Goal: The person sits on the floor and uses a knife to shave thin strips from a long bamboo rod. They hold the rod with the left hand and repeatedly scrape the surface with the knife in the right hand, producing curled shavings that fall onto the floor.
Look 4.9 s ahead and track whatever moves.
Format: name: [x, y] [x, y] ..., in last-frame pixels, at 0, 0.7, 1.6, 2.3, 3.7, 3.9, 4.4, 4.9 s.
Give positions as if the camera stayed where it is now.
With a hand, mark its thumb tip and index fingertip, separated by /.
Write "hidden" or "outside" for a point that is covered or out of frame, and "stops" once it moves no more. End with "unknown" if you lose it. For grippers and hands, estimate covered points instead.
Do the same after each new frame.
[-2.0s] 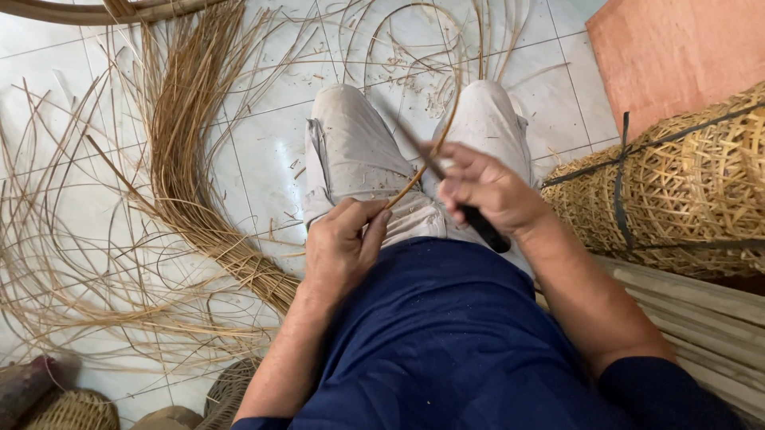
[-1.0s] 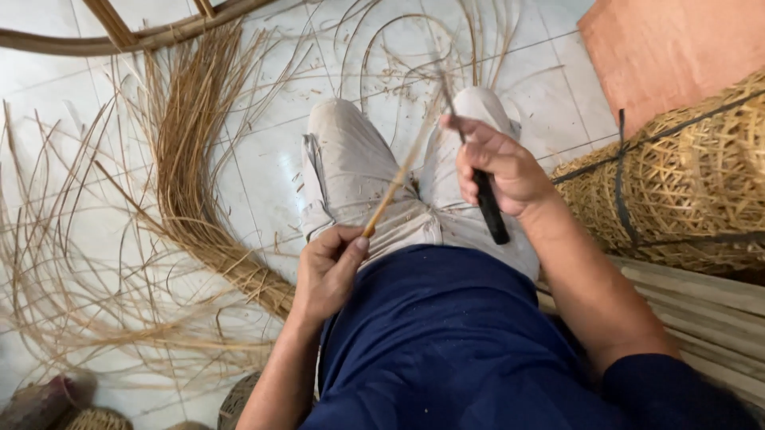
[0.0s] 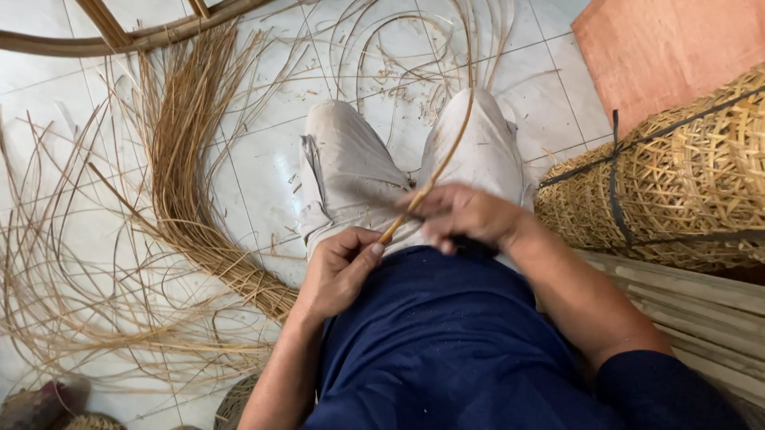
black-handled knife: [414, 214] [397, 226] [442, 199] [434, 213] [405, 216] [406, 212] [397, 215] [395, 213]
long thin bamboo rod: [461, 129] [451, 119] [456, 125] [471, 119] [449, 123] [448, 124] [430, 129] [432, 122]
left hand: [380, 246]/[384, 238] [384, 228]/[390, 235] [385, 234]/[390, 222] [384, 237]/[393, 237] [385, 215]/[391, 234] [385, 214]/[395, 227] [402, 216]/[410, 225] [391, 222]/[380, 238]
right hand: [428, 230]/[397, 199] [404, 243]/[373, 209] [433, 199]/[413, 161] [423, 224]/[401, 195] [411, 229]/[386, 185] [410, 224]/[390, 175] [403, 232]/[384, 176] [395, 228]/[377, 170]

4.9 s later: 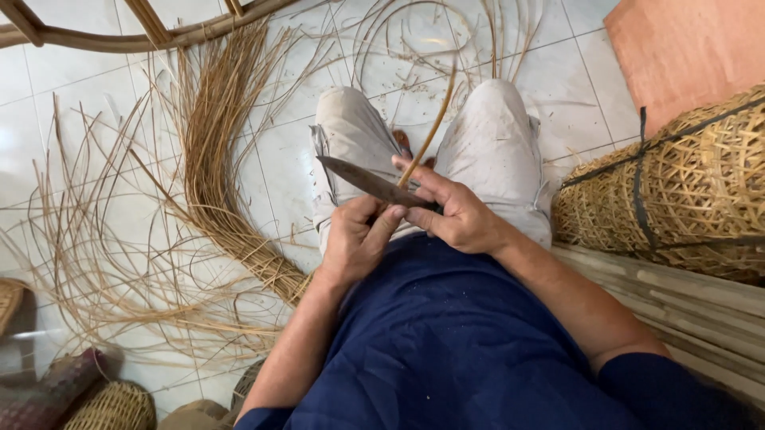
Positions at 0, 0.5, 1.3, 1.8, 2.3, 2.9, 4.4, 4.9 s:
black-handled knife: [404, 198] [410, 196] [393, 200] [391, 200] [397, 207] [494, 132] [428, 154] [423, 178]
long thin bamboo rod: [443, 107] [449, 108] [439, 108] [444, 98] [438, 81] [432, 107] [481, 100] [446, 97]
left hand: [400, 206]/[389, 222] [407, 198]/[402, 215] [392, 207]/[391, 215] [393, 207]/[389, 212] [384, 213]/[387, 210] [361, 217]/[370, 205] [378, 208]/[380, 176] [376, 205]/[389, 204]
right hand: [403, 213]/[387, 155] [409, 209]/[394, 154] [402, 215]/[388, 157] [402, 215]/[391, 152] [407, 220]/[403, 155] [456, 170]/[447, 129] [434, 152]/[419, 146] [424, 196]/[404, 158]

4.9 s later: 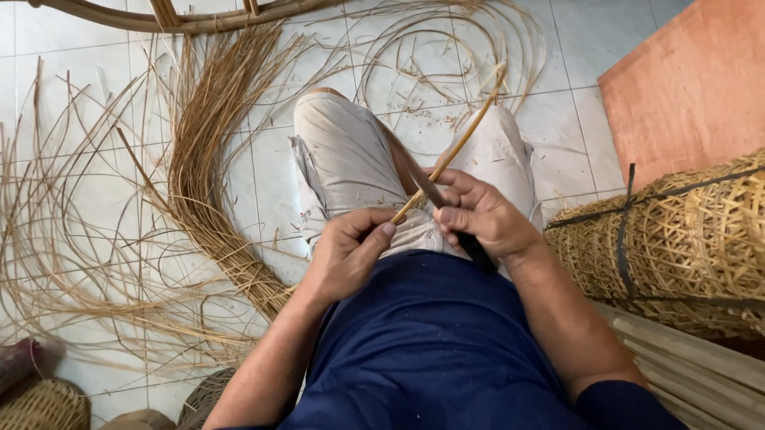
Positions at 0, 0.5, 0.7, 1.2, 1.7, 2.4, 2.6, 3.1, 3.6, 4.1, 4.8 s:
black-handled knife: [438, 198] [418, 212] [437, 194] [411, 220] [474, 147] [399, 243] [490, 169] [435, 225] [475, 192] [497, 167] [462, 188]
long thin bamboo rod: [473, 124] [480, 120] [460, 119] [468, 136] [467, 129] [491, 133] [484, 126] [462, 127] [493, 128] [461, 121] [475, 122]
left hand: [392, 219]/[403, 219] [390, 229]/[406, 214] [394, 234]/[413, 221] [403, 224]/[409, 220] [391, 232]/[399, 229] [399, 236]/[408, 231] [383, 238]/[390, 235] [394, 232]/[397, 226] [382, 231]/[386, 227] [379, 233]/[385, 232] [393, 236]/[400, 233]
right hand: [436, 215]/[421, 177] [422, 232]/[405, 190] [438, 209]/[423, 167] [422, 237]/[402, 196] [475, 164]/[463, 124] [412, 262]/[389, 221] [486, 169]/[473, 121] [424, 235]/[396, 187] [458, 184]/[449, 193] [496, 137]/[475, 116] [456, 190]/[433, 152]

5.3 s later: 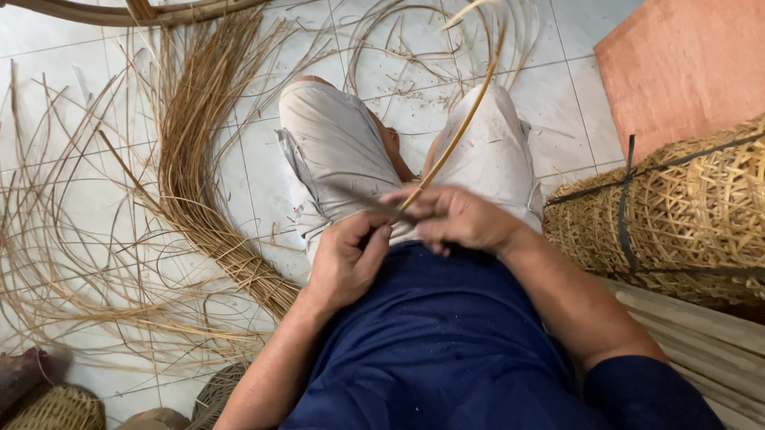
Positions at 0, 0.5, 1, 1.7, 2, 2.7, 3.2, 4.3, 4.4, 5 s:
black-handled knife: [406, 217] [415, 213] [396, 228] [394, 224] [393, 221] [395, 222] [394, 219] [428, 192] [421, 211] [429, 198]
long thin bamboo rod: [472, 110] [468, 127] [436, 134] [427, 131] [424, 125] [430, 125] [437, 122] [437, 112] [448, 115] [452, 134]
left hand: [391, 225]/[399, 219] [393, 239]/[399, 208] [406, 227]/[417, 232] [401, 226]/[414, 223] [400, 220]/[400, 233] [396, 224]/[398, 227] [403, 221]/[407, 220] [387, 225]/[394, 207] [390, 226]/[396, 210] [405, 241]/[415, 227]
right hand: [416, 232]/[386, 198] [424, 230]/[394, 190] [402, 240]/[379, 187] [399, 242]/[381, 173] [393, 237]/[379, 177] [399, 236]/[378, 177] [398, 234]/[376, 176] [421, 226]/[425, 210] [409, 226]/[422, 223] [415, 224]/[433, 235]

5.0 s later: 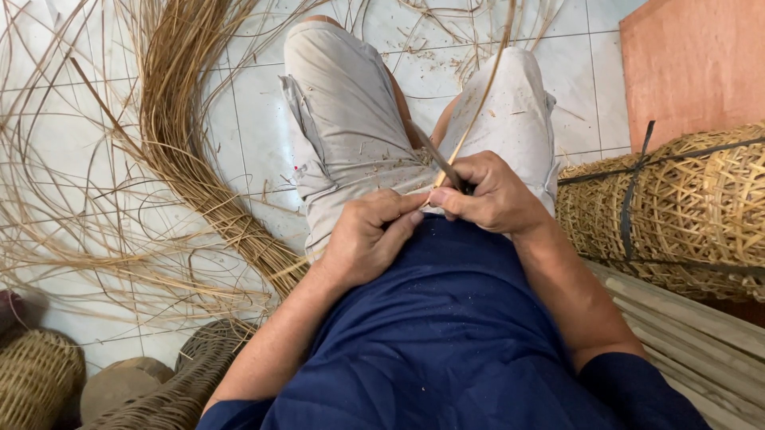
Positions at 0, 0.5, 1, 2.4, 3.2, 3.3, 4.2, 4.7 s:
black-handled knife: [447, 170] [525, 160] [433, 184] [417, 186] [435, 170] [485, 143] [481, 156] [408, 209]
long thin bamboo rod: [483, 100] [471, 80] [489, 72] [497, 76] [504, 93] [510, 91] [491, 82] [480, 83]
left hand: [418, 214]/[430, 199] [399, 193]/[408, 187] [392, 196]/[399, 195] [426, 192]/[428, 194] [407, 193]/[416, 188] [386, 206]/[394, 206] [380, 207]/[385, 210] [394, 203]/[395, 216]
right hand: [429, 197]/[447, 210] [549, 128]/[485, 142] [433, 196]/[394, 155] [421, 203]/[406, 149] [442, 189]/[427, 153] [480, 151]/[469, 108] [471, 152]/[453, 120] [415, 225]/[381, 187]

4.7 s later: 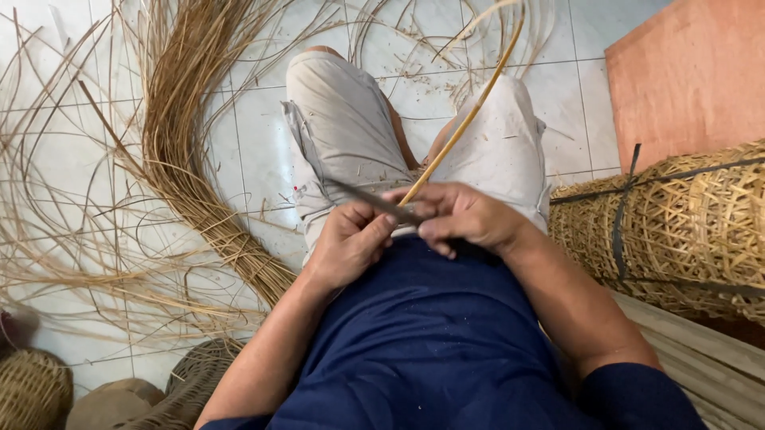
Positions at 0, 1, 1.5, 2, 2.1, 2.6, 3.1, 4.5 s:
black-handled knife: [411, 219] [419, 205] [414, 202] [413, 205] [412, 203] [413, 203] [455, 148] [447, 211]
long thin bamboo rod: [482, 99] [510, 105] [494, 107] [492, 108] [491, 109] [487, 109] [463, 94] [407, 101]
left hand: [397, 212]/[398, 226] [416, 213]/[419, 207] [417, 203]/[419, 214] [417, 197]/[419, 205] [418, 195]/[421, 205] [423, 208]/[428, 208] [395, 198]/[403, 189] [403, 184]/[439, 130]
right hand: [418, 234]/[385, 197] [424, 217]/[402, 181] [418, 217]/[406, 161] [415, 221]/[395, 160] [416, 217]/[400, 156] [417, 217]/[395, 159] [454, 159]/[441, 123] [468, 225]/[431, 204]

